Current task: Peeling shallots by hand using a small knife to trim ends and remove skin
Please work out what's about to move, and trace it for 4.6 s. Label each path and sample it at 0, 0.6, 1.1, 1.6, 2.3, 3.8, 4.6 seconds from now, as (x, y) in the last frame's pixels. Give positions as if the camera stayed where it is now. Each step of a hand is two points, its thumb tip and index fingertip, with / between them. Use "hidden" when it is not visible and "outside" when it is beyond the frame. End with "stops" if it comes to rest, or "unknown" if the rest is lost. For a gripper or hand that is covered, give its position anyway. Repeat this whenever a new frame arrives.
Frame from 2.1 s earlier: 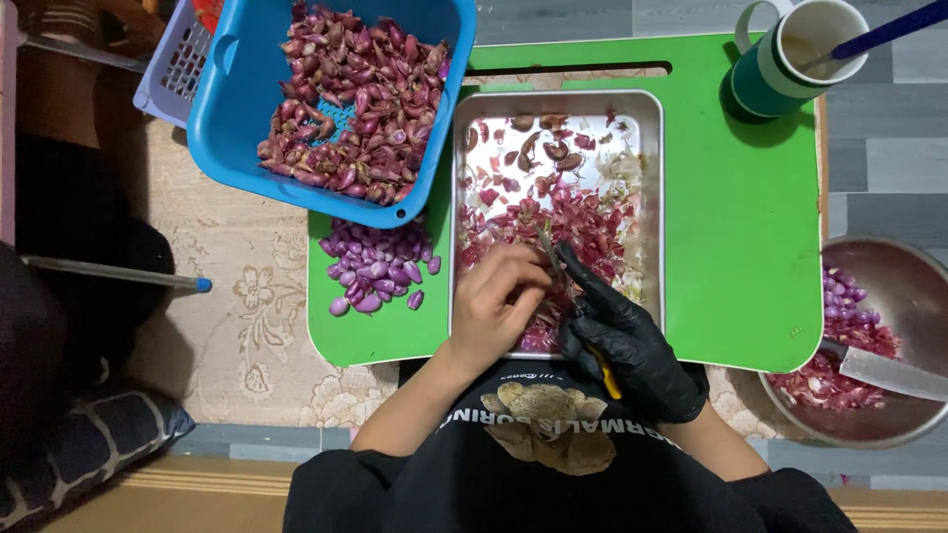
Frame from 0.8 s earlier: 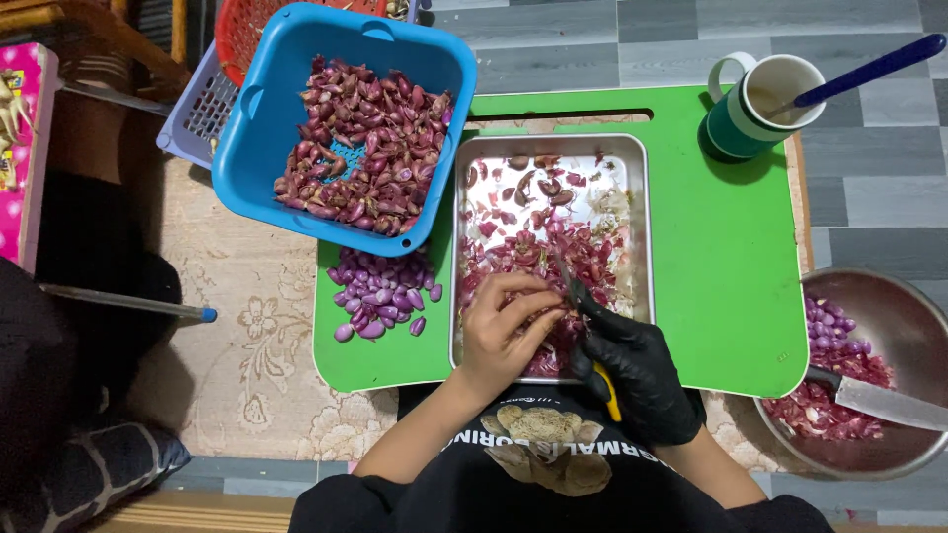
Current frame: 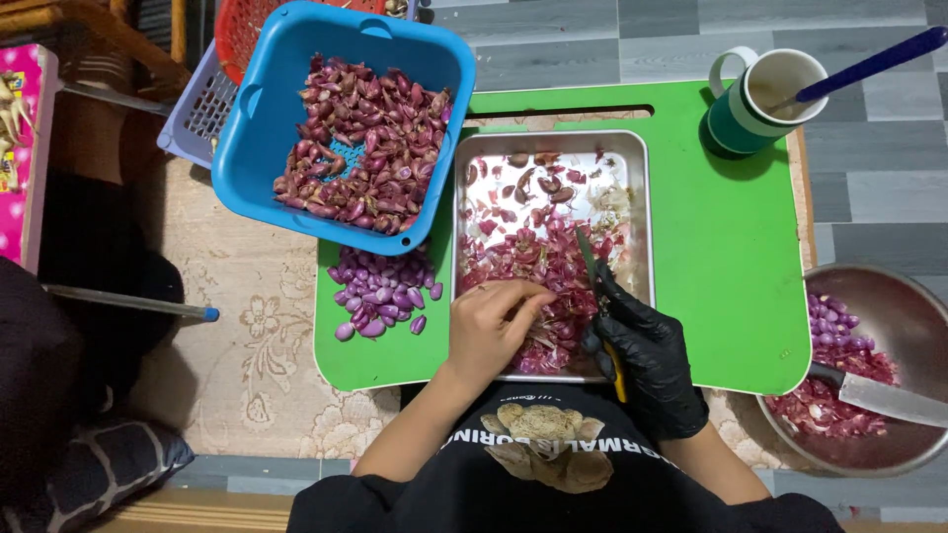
small yellow-handled knife: (601, 311) (598, 310) (595, 311) (595, 311) (575, 325) stops
left hand: (549, 295)/(549, 296) (547, 299)/(543, 298) (536, 290)/(542, 284) (500, 278)/(525, 271) (559, 312)/(547, 295) (536, 297)/(530, 271) (520, 283)/(532, 264)
right hand: (591, 322)/(595, 286) (588, 315)/(591, 282) (588, 322)/(589, 285) (588, 320)/(589, 286) (567, 339)/(569, 306) (574, 322)/(564, 275) (575, 323)/(566, 278)

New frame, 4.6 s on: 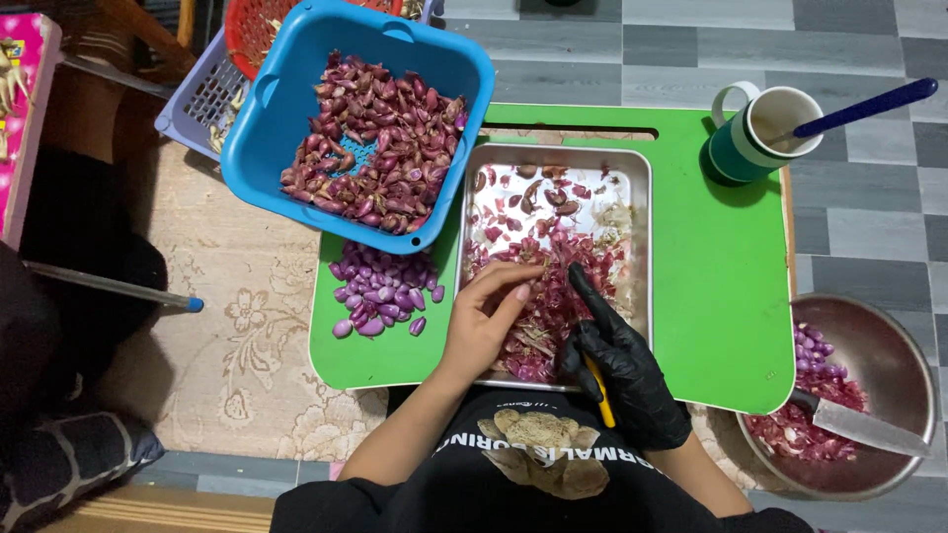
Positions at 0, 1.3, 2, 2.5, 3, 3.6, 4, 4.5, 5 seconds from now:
small yellow-handled knife: (582, 338) (576, 334) (575, 333) (575, 333) (575, 333) (575, 333) (583, 332) (555, 342) (560, 344)
small shallot: hidden (529, 285) (537, 286) (537, 285) (534, 286) (534, 286) (526, 286) (533, 304) (531, 310)
left hand: (528, 287)/(541, 269) (538, 295)/(529, 275) (538, 296)/(539, 273) (537, 293)/(539, 271) (534, 294)/(533, 273) (536, 295)/(533, 276) (526, 291)/(523, 272) (544, 306)/(539, 292) (541, 319)/(532, 297)
right hand: (579, 330)/(571, 286) (571, 339)/(566, 299) (570, 340)/(563, 301) (574, 341)/(568, 306) (572, 342)/(563, 306) (567, 341)/(560, 304) (576, 336)/(567, 295) (551, 364)/(538, 303) (557, 356)/(546, 320)

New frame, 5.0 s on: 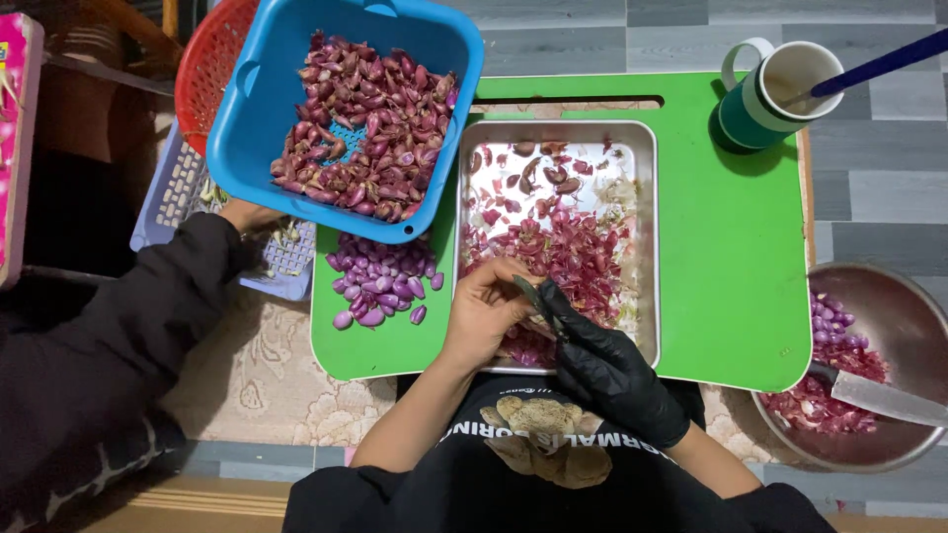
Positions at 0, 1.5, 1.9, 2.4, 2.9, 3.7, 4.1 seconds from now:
small yellow-handled knife: (560, 329) (573, 335) (579, 322) (586, 321) (578, 323) (579, 315) (569, 320)
small shallot: (530, 295) (545, 295) (532, 281) (520, 264) (523, 262) (521, 262) (530, 272)
left hand: (540, 303)/(531, 281) (551, 303)/(541, 293) (536, 290)/(526, 277) (522, 271)/(519, 254) (522, 269)/(521, 252) (525, 271)/(521, 256) (530, 280)/(525, 261)
right hand: (557, 342)/(545, 304) (569, 332)/(544, 287) (580, 321)/(558, 282) (576, 310)/(567, 262) (565, 323)/(554, 283) (559, 343)/(562, 348) (566, 318)/(552, 285)

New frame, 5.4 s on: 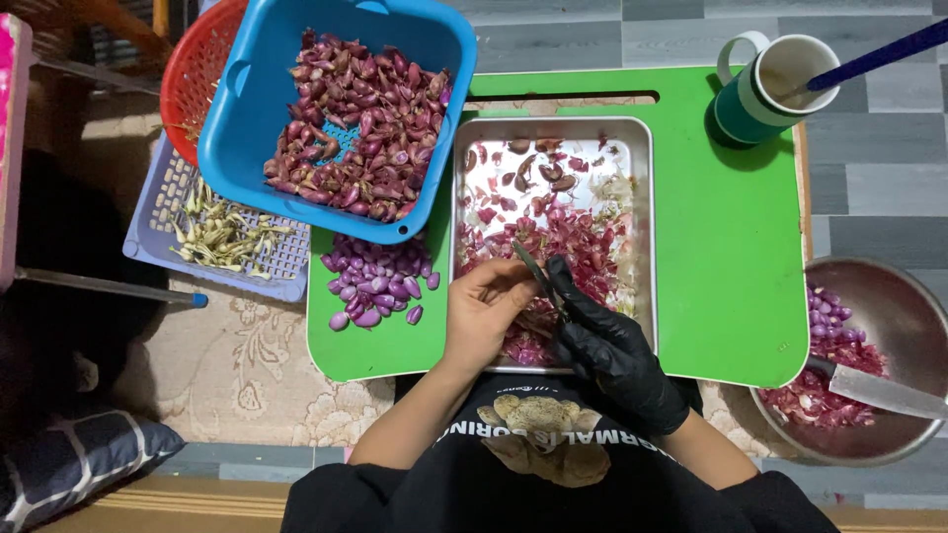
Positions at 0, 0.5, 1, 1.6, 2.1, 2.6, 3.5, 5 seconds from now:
right hand: (564, 324)/(552, 288) (571, 312)/(556, 277) (566, 316)/(552, 282) (576, 306)/(563, 259) (558, 336)/(551, 292) (568, 322)/(548, 288) (570, 322)/(559, 287) (570, 315)/(556, 276)

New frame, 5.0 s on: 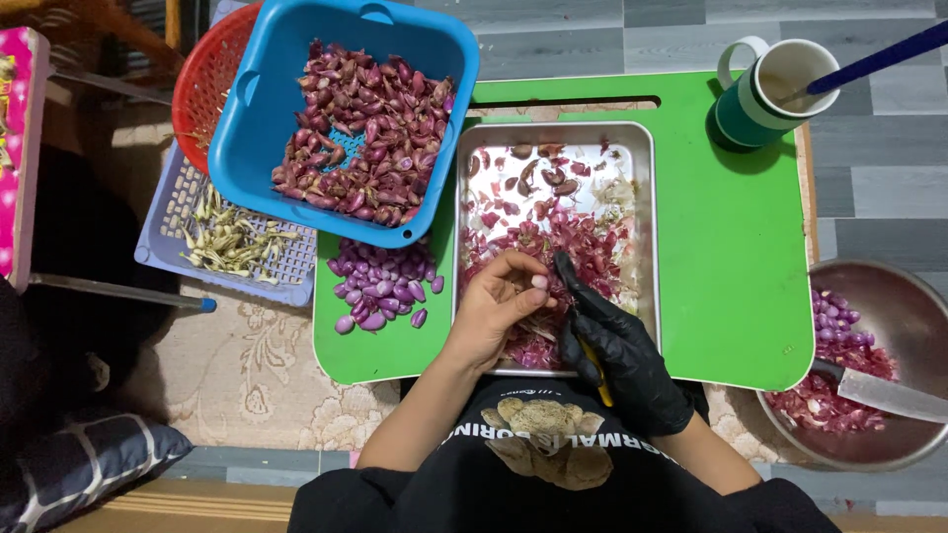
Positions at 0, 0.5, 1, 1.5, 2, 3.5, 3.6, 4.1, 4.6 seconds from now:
right hand: (571, 318)/(558, 279) (565, 332)/(549, 294) (573, 321)/(556, 285) (565, 346)/(552, 306) (568, 322)/(555, 290) (566, 335)/(552, 293) (567, 333)/(550, 298) (576, 325)/(562, 290) (568, 336)/(550, 296)

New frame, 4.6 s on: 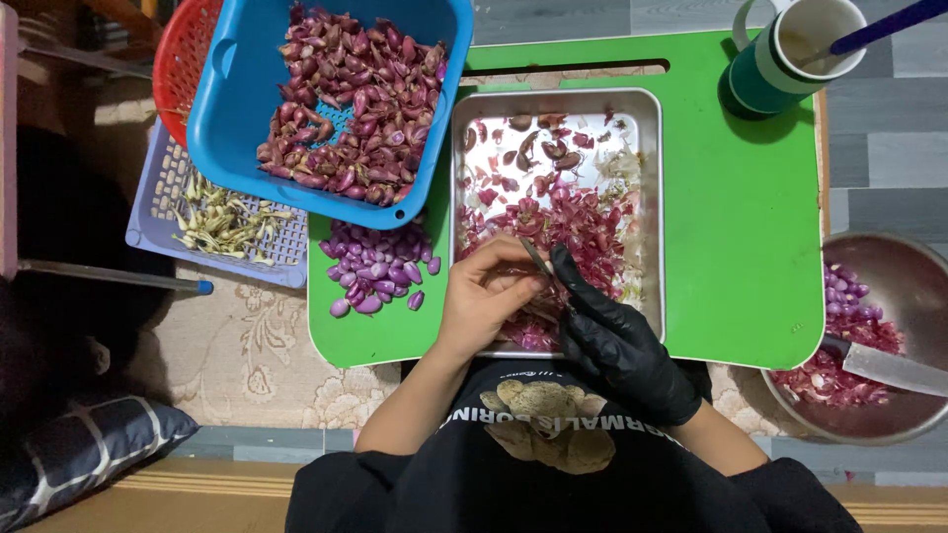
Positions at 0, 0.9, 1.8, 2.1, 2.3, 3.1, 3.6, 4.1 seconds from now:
small shallot: (547, 269) (547, 266) (558, 266) (555, 258) (552, 255) (551, 255) (554, 252) (548, 257)
left hand: (542, 281)/(539, 258) (546, 274)/(545, 249) (561, 278)/(546, 259) (551, 266)/(551, 243) (548, 264)/(547, 241) (547, 260)/(549, 242) (551, 266)/(545, 240) (557, 271)/(544, 245)
right hand: (570, 318)/(552, 276) (574, 306)/(558, 266) (573, 307)/(563, 267) (581, 300)/(563, 258) stops

